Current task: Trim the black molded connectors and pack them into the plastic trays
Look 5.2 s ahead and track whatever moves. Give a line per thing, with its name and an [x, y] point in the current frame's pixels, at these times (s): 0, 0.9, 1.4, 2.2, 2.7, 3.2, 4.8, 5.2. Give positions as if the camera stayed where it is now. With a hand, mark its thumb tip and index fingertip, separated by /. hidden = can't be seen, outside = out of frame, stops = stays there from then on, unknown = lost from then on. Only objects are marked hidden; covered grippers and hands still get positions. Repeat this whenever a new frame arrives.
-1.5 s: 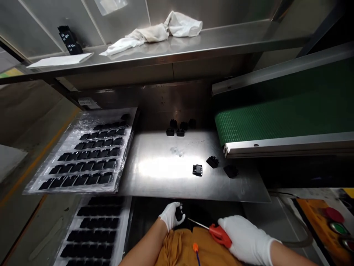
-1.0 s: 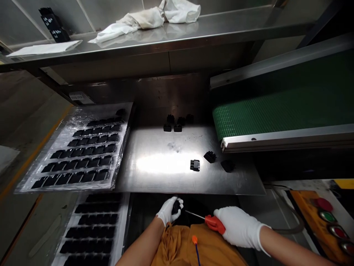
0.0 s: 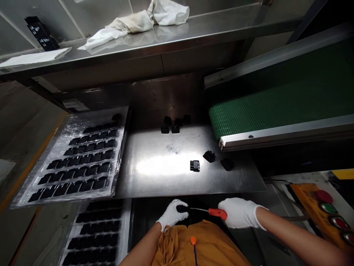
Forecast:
red air blow gun with metal nozzle: [217, 213] [210, 216] [208, 219] [214, 223] [210, 219] hidden [213, 237] [215, 239]
black molded connector: [181, 209] [176, 206] [174, 208] [168, 216] [163, 218] [152, 222] [145, 239] hidden
left hand: [188, 216]/[187, 206] [175, 199]/[175, 201] [176, 200]/[173, 199] [169, 204]/[169, 201] [162, 203]/[160, 204] [143, 203]/[146, 209] [137, 218]/[138, 225] unknown
right hand: [229, 222]/[227, 221] [222, 223]/[219, 221] [220, 227]/[217, 223] [216, 228]/[220, 228] [212, 221]/[215, 225] unknown

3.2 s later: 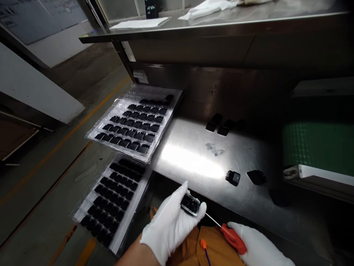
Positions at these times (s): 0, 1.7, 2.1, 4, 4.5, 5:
red air blow gun with metal nozzle: hidden [232, 253] [234, 257] hidden hidden [250, 237]
black molded connector: [190, 204] [181, 214] hidden hidden hidden hidden
left hand: [186, 183]/[186, 189] [175, 191]/[175, 198] unknown

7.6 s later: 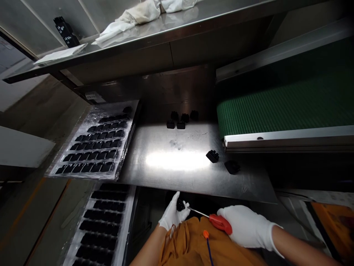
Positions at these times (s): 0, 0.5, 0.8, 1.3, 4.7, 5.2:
red air blow gun with metal nozzle: [220, 222] [223, 227] [224, 226] [222, 222] hidden [313, 138]
black molded connector: [180, 205] [183, 203] [182, 204] [176, 192] [179, 193] [179, 192]
left hand: [180, 191]/[181, 199] [184, 189]/[183, 196] [183, 189]/[178, 198] [184, 187]/[178, 193] [171, 177]/[176, 178] [166, 176]/[183, 172]

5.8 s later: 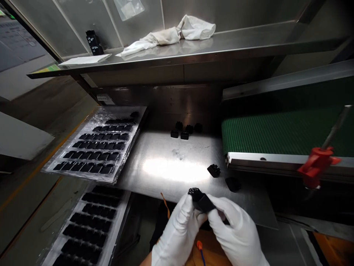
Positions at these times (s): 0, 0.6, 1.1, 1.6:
black molded connector: [200, 200] [201, 222] [199, 215] [200, 232]
left hand: [190, 195]/[204, 193] [207, 251]/[210, 204] [190, 204]/[198, 207] [186, 216]/[198, 222]
right hand: [210, 207]/[204, 200] [216, 219]/[206, 208] [207, 216]/[197, 216] [210, 230]/[198, 234]

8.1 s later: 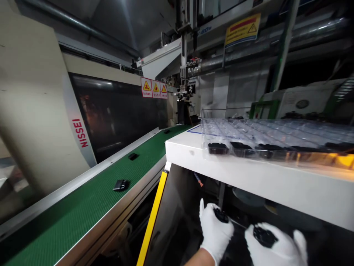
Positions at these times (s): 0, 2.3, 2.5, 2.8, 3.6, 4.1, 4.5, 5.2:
black molded connector: [121, 185] [110, 190] [127, 196] [155, 206] [266, 244] [256, 231] [258, 233] [265, 236]
black molded connector: [133, 156] [133, 156] [133, 156] [133, 158] [130, 230] hidden hidden outside
right hand: [251, 221]/[258, 222] [105, 192]/[115, 188] unknown

